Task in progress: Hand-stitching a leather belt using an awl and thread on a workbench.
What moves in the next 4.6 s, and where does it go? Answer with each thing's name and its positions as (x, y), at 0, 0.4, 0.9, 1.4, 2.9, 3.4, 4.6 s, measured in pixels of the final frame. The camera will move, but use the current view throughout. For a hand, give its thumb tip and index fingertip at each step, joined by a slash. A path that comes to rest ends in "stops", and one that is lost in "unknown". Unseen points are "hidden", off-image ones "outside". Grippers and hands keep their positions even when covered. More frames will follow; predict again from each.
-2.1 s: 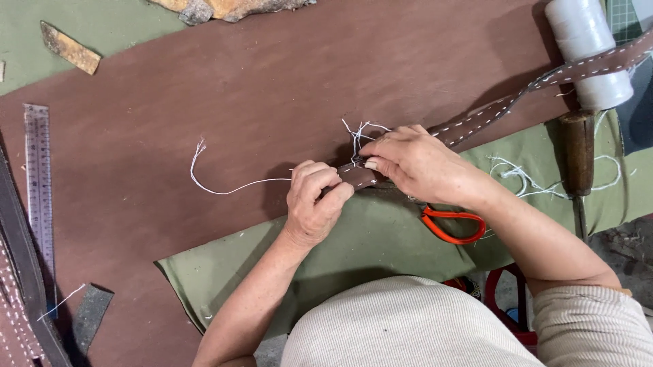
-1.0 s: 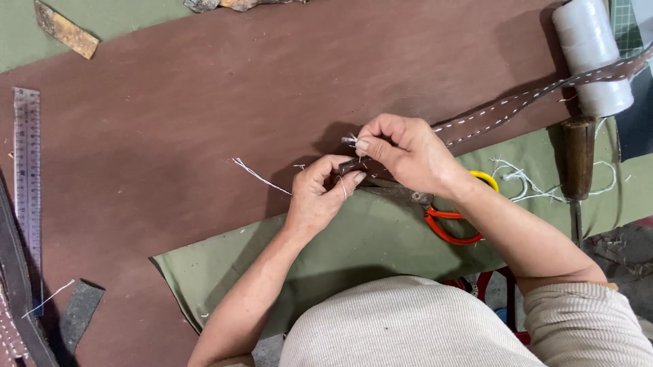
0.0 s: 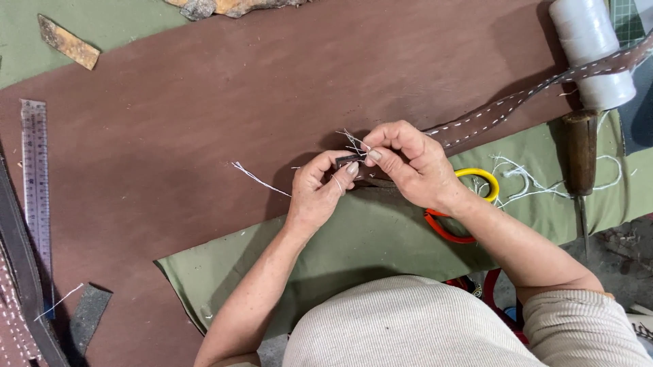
brown leather belt with white stitching: (495, 112) (499, 116) (543, 94) (540, 95) (507, 103) (504, 104) (498, 110)
length of white thread: (273, 189) (278, 189) (279, 186) (281, 188) (252, 143) stops
right hand: (373, 152)/(367, 145) (385, 145)/(376, 137) (434, 73)/(433, 60) (360, 168)/(356, 153) (379, 151)/(367, 155) (366, 109)/(362, 107) (445, 215)/(450, 193)

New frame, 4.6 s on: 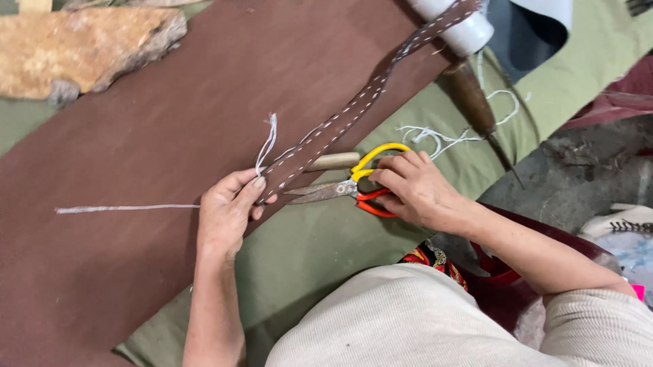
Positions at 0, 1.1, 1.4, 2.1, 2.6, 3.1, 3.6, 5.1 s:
brown leather belt with white stitching: (375, 89) (375, 91) (374, 87) (372, 83) (385, 85) (403, 96) (419, 93) (420, 91)
awl with light wooden handle: (329, 162) (329, 162) (329, 162) (363, 175) (336, 205) (330, 202) hidden hidden
chisel with dark wooden handle: (482, 118) (521, 103) (434, 91) (470, 109) stops
length of white thread: (153, 207) (155, 204) (153, 206) (153, 207) (161, 213) (180, 220) (180, 231) (208, 216)
left hand: (261, 180)/(263, 170) (261, 178)/(266, 172) (258, 176)/(262, 169) (257, 178)/(261, 169) (261, 183)/(266, 177) (273, 200)/(281, 188) (273, 207)/(283, 192) (305, 201)/(314, 197)
right hand: (376, 198)/(370, 177) (498, 113)/(510, 84) (439, 110)/(446, 91) (382, 188)/(369, 168) (338, 218)/(325, 196) (329, 211)/(318, 194) (303, 197)/(294, 195) (312, 187)/(299, 182)

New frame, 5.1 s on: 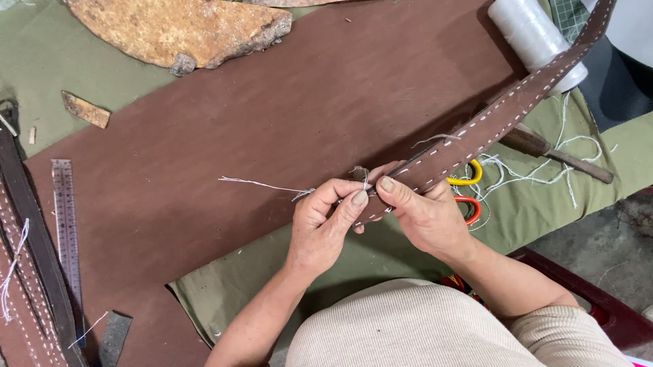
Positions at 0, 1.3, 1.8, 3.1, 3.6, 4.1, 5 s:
brown leather belt with white stitching: (500, 117) (514, 138) (509, 136) (520, 147) (504, 131) (495, 153) (478, 109)
length of white thread: (281, 188) (287, 190) (291, 188) (298, 189) (299, 183) (315, 189) (287, 182)
left hand: (364, 194)/(373, 194) (369, 201)/(364, 194) (367, 191)/(369, 191) (372, 198)/(363, 191) (374, 191)/(362, 189) (384, 212)/(364, 210) (335, 175)/(345, 169)
right hand: (376, 183)/(365, 176) (390, 176)/(373, 187) (380, 172)/(368, 179) (389, 177)/(376, 192) (378, 162)/(372, 183) (389, 175)/(378, 187) (367, 167)/(352, 174)

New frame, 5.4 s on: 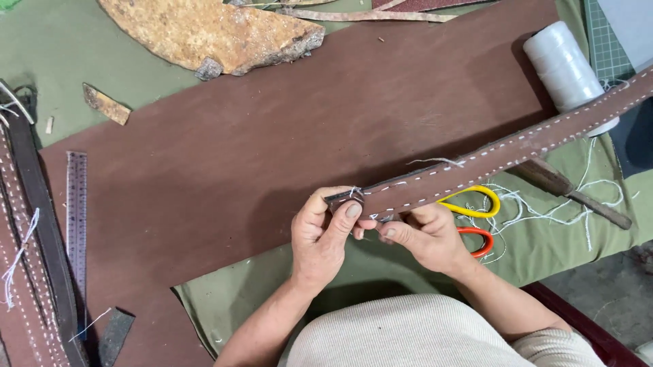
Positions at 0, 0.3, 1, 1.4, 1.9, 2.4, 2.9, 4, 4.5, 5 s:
brown leather belt with white stitching: (510, 151) (514, 164) (500, 165) (487, 165) (482, 168) (482, 171) (476, 177) (481, 173) (481, 171) (472, 179)
awl with light wooden handle: (388, 218) (391, 224) (398, 237) (394, 233) (395, 235) (399, 240) (396, 244) (389, 239) (390, 241) (389, 247)
length of white thread: (354, 192) (359, 195) (352, 191) (333, 200) (318, 191) (318, 191) (336, 228) (345, 223) (344, 224) (344, 231)
left hand: (355, 206)/(359, 196) (363, 220)/(365, 204) (344, 211)/(352, 205) (326, 207)/(335, 213) (250, 131)/(244, 128) (331, 223)/(352, 205) (327, 227)/(336, 226) (340, 225)/(350, 229) (338, 230)/(338, 230) (336, 236)/(343, 236)
right hand: (385, 232)/(375, 210) (394, 231)/(398, 217) (391, 245)/(386, 220) (391, 242)/(387, 222) (392, 246)/(389, 227) (395, 250)/(390, 230) (385, 254)/(384, 235) (379, 250)/(382, 237) (382, 252)/(385, 237) (376, 253)/(382, 240)

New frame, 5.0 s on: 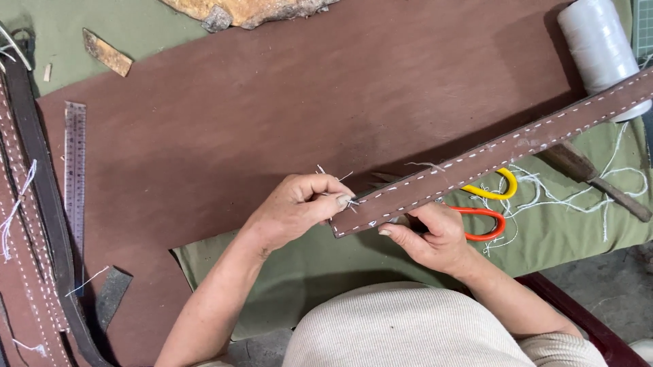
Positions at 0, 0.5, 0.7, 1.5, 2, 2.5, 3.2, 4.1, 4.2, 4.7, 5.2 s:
brown leather belt with white stitching: (495, 154) (496, 151) (496, 148) (498, 153) (497, 151) (509, 156) (509, 156) (504, 166) (503, 162) (503, 150) (503, 151)
awl with light wooden handle: (398, 221) (399, 219) (398, 217) (405, 227) (399, 222) (398, 226) (395, 231) (398, 240) (403, 241) (396, 230) (381, 211)
length of white thread: (351, 203) (353, 201) (359, 193) (363, 200) (357, 196) (363, 204) (362, 201) (358, 208) (358, 201) (356, 217) (356, 216)
left hand: (344, 204)/(351, 205) (350, 199)/(360, 201) (351, 194)/(363, 195) (353, 195)/(366, 196) (366, 214)/(369, 187) (372, 225)/(376, 194) (368, 222)/(372, 191) (361, 226)/(369, 195) (361, 218)/(370, 188) (342, 187)/(350, 176) (339, 171)/(340, 161)
right hand: (384, 226)/(391, 214) (386, 223)/(393, 212) (393, 225)/(395, 211) (397, 237)/(398, 225) (403, 222)/(387, 221) (396, 227)/(402, 212) (385, 240)/(379, 251) (405, 242)/(385, 219) (411, 232)/(394, 230) (397, 212)/(374, 219) (385, 213)/(373, 213)

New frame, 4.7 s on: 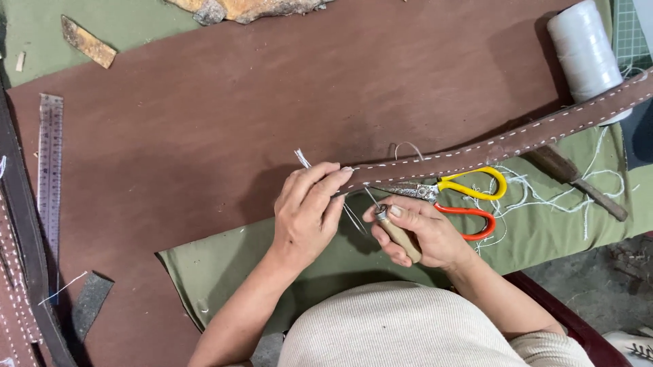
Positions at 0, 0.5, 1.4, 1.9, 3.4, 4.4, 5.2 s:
brown leather belt with white stitching: (500, 149) (498, 150) (507, 115) (518, 114) (477, 97) (467, 89) (458, 87)
awl with light wooden handle: (392, 228) (376, 209) (364, 144) (372, 159) (370, 164) (379, 167) (368, 160)
length of white thread: (351, 216) (351, 215) (336, 196) (337, 195) (334, 192) stops
left hand: (339, 185)/(349, 174) (335, 170)/(337, 159) (327, 112)/(327, 103) (327, 107)/(322, 104) (324, 107)/(317, 107) (317, 101)/(320, 110) (318, 101)/(320, 110)
right hand: (393, 211)/(370, 218) (380, 212)/(369, 212) (361, 153)/(361, 139) (370, 141)/(355, 154) (363, 150)/(358, 163) (376, 146)/(364, 175) (369, 164)/(362, 171)

